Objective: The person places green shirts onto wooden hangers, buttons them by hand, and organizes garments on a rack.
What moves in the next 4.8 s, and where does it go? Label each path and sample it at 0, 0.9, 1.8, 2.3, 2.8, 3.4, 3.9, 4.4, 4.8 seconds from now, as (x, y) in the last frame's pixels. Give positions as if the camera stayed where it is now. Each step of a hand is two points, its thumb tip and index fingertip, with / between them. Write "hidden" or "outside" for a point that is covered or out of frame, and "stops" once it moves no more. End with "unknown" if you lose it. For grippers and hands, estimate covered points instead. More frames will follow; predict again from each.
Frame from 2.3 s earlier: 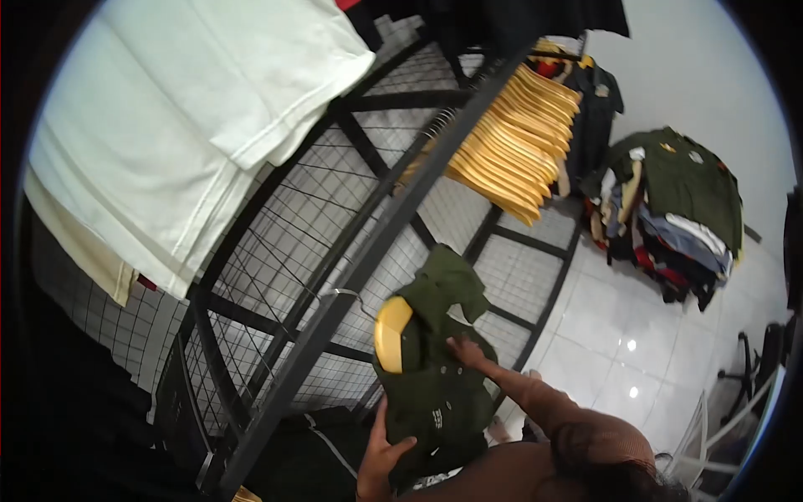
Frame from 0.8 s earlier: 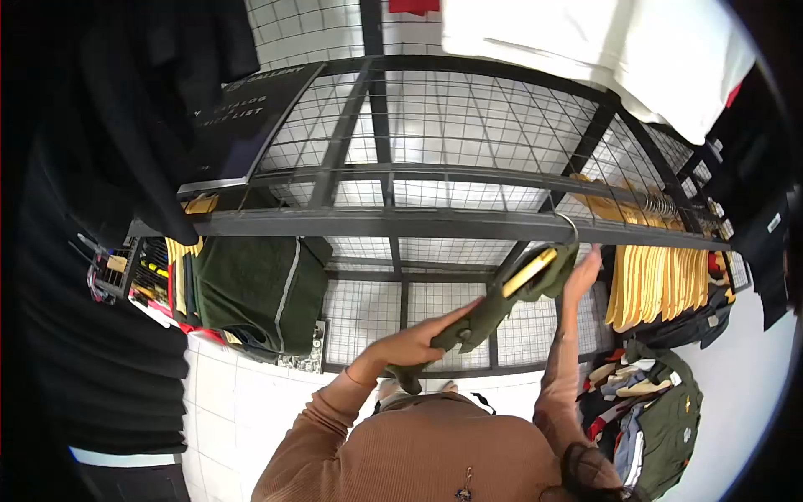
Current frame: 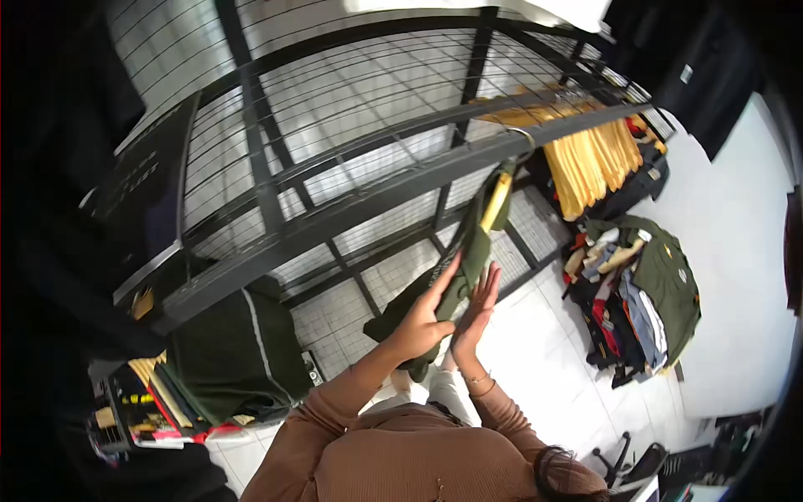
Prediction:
green shirt with white lettering: (462, 270) (456, 270) (454, 273) (452, 259) (476, 242) (522, 233) (470, 248) (436, 260) (460, 240)
wooden hanger: (497, 201) (453, 204) (429, 209) (416, 211) (441, 198) (485, 197) (431, 211) (430, 210) (470, 205)
left hand: (450, 327)/(462, 259) (448, 338)/(451, 269) (432, 326)/(432, 264) (392, 299)/(383, 255) (376, 223)/(344, 195) (520, 278)/(483, 231) (487, 305)/(447, 248) (453, 331)/(437, 264) (447, 338)/(443, 263)
right hand: (470, 301)/(484, 274) (387, 317)/(399, 302) (456, 254)/(462, 240) (555, 176)/(553, 156) (537, 254)/(521, 217) (553, 245)/(534, 208) (481, 254)/(475, 228) (415, 297)/(421, 281) (428, 281)/(433, 246)

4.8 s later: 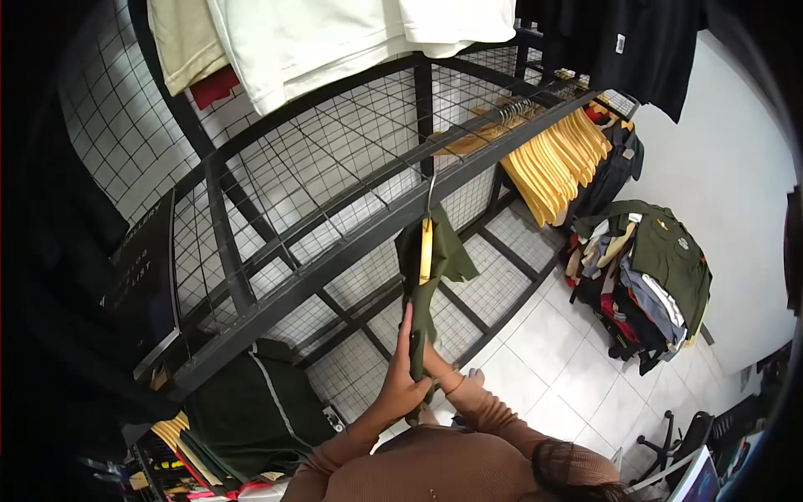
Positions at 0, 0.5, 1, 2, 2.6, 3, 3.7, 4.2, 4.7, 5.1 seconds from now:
green shirt with white lettering: (424, 282) (411, 323) (402, 336) (419, 269) (421, 296) (437, 329) (388, 358) (305, 381) (263, 364) (263, 364)
wooden hanger: (427, 248) (424, 250) (410, 265) (446, 225) (451, 224) (442, 329) (282, 421) (164, 408) stops
left hand: (427, 375)/(407, 309) (416, 379)/(401, 310) (417, 379)/(392, 318) (500, 295)/(467, 266) (411, 340)/(386, 309) (374, 406)/(353, 378) outside outside outside/(223, 491) (302, 495)/(300, 486)
right hand: (405, 325)/(404, 292) (456, 239)/(445, 210) (443, 197)/(438, 194) (458, 248)/(454, 214) (478, 260)/(480, 238) (461, 358)/(465, 336) (307, 435)/(295, 414) (174, 416)/(166, 398) (171, 420)/(172, 395) (320, 448)/(329, 428)

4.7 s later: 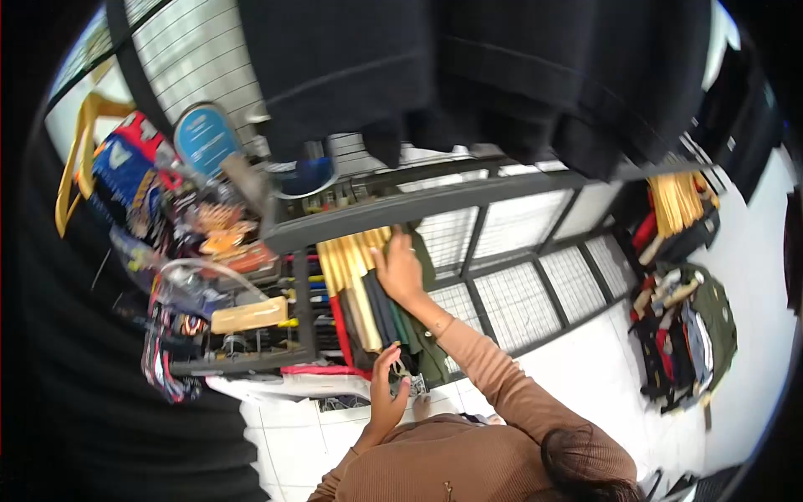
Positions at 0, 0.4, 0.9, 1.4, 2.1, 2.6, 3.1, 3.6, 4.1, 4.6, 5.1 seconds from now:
left hand: (406, 378)/(401, 354) (500, 367)/(512, 351) (497, 377)/(493, 364) (598, 336)/(587, 321) (671, 304)/(667, 291) (688, 307)/(682, 300) (706, 293)/(702, 291) (678, 308)/(676, 302) (721, 298)/(722, 292) (712, 307)/(715, 300) (709, 309)/(712, 302)
right hand: (374, 249)/(399, 223) (507, 331)/(513, 317) (574, 490)/(567, 495) (610, 431)/(608, 427) (698, 388)/(700, 386) (704, 371)/(703, 378) (723, 364)/(720, 369) (696, 387)/(697, 391) (728, 324)/(731, 321) (718, 315)/(720, 316) (714, 318)/(716, 318)

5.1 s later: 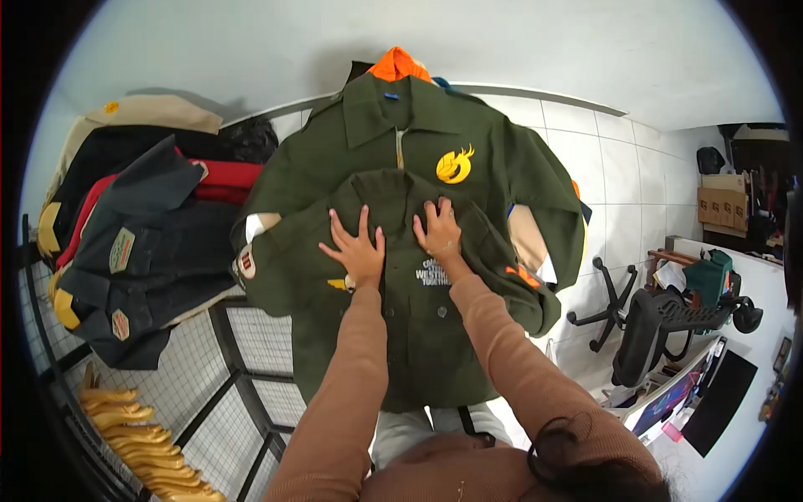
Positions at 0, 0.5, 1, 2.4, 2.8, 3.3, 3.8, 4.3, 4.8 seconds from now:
green shirt with wing badge: (395, 289) (397, 290) (399, 301) (409, 495) outside outside outside outside outside
left hand: (378, 229)/(365, 207) (378, 227)/(365, 207) (376, 227)/(365, 206) outside outside outside outside outside outside
right hand: (416, 218)/(426, 204) (415, 216)/(425, 202) (409, 216)/(426, 201) outside outside outside outside outside outside

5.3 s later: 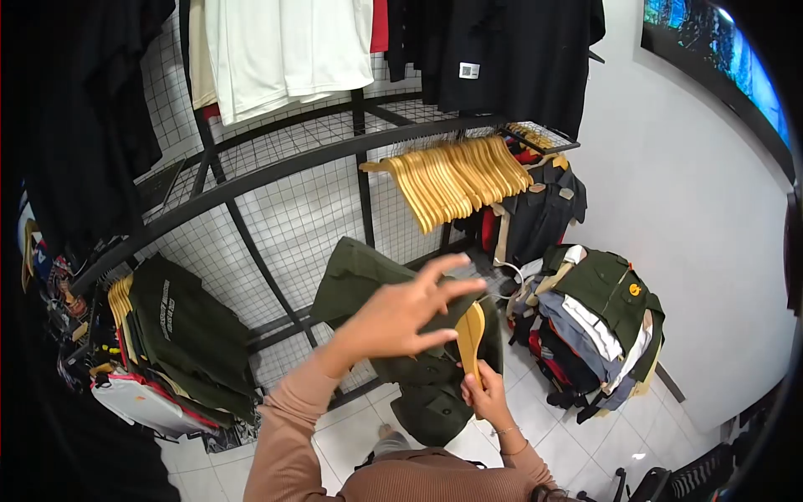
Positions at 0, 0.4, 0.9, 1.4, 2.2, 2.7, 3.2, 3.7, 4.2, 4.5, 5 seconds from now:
green shirt with wing badge: (414, 358) (364, 360) (282, 321) (270, 273) (279, 275) (268, 248) (284, 228) (311, 252) (312, 260) (315, 259) (320, 255)
wooden hanger: (470, 324) (405, 327) (300, 278) (254, 253) (296, 243) (289, 186) (291, 184) (296, 195) stops
left hand: (446, 322)/(466, 287) (351, 333)/(328, 311) (255, 291)/(241, 278) (233, 271)/(221, 267) (267, 261)/(261, 254) (282, 215)/(272, 212) (285, 224)/(275, 220) (303, 275)/(296, 273) (307, 263)/(304, 261) (313, 264)/(310, 262) (313, 266)/(313, 264)
right hand: (466, 372)/(458, 366) (445, 362)/(431, 358) (359, 323)/(358, 312) (349, 267)/(342, 251) (283, 207)/(289, 199) (285, 144)/(290, 151) (293, 161)/(297, 165) (325, 262)/(329, 261) (336, 269)/(337, 271) (330, 274)/(331, 274) (329, 279)/(331, 282)

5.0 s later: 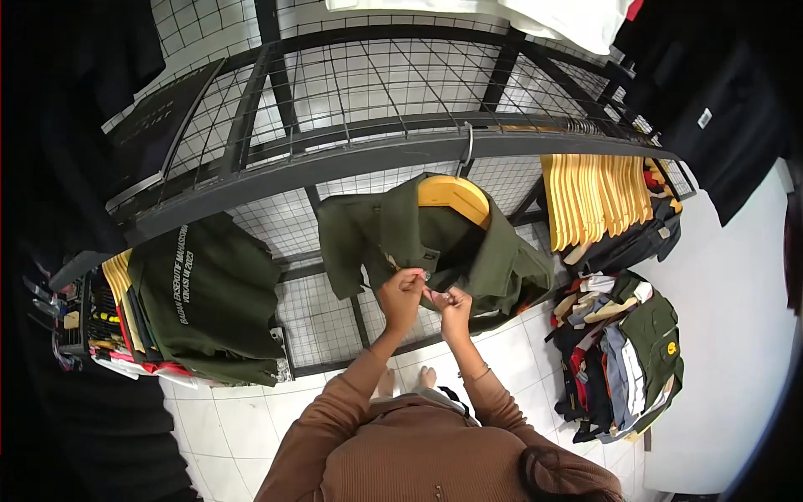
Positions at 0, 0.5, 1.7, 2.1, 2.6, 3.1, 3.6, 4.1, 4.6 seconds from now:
green shirt with wing badge: (433, 257) (428, 272) (436, 261) (431, 258) (437, 262) (421, 259) (404, 270) (430, 276) (445, 267)
left hand: (422, 275)/(422, 272) (415, 288)/(413, 286) (431, 275)/(426, 273) (430, 272)/(423, 272) (469, 297)/(461, 291) (417, 259)/(416, 237) (415, 258)/(426, 243) (439, 266)/(451, 245) (447, 269)/(447, 261)
right hand: (436, 290)/(440, 298) (427, 296)/(428, 300) (437, 279)/(436, 284) (437, 283)/(441, 288) (443, 280)/(447, 278) (433, 243)/(434, 245) (425, 269)/(431, 272) (454, 276)/(453, 276) (441, 274)/(438, 286)

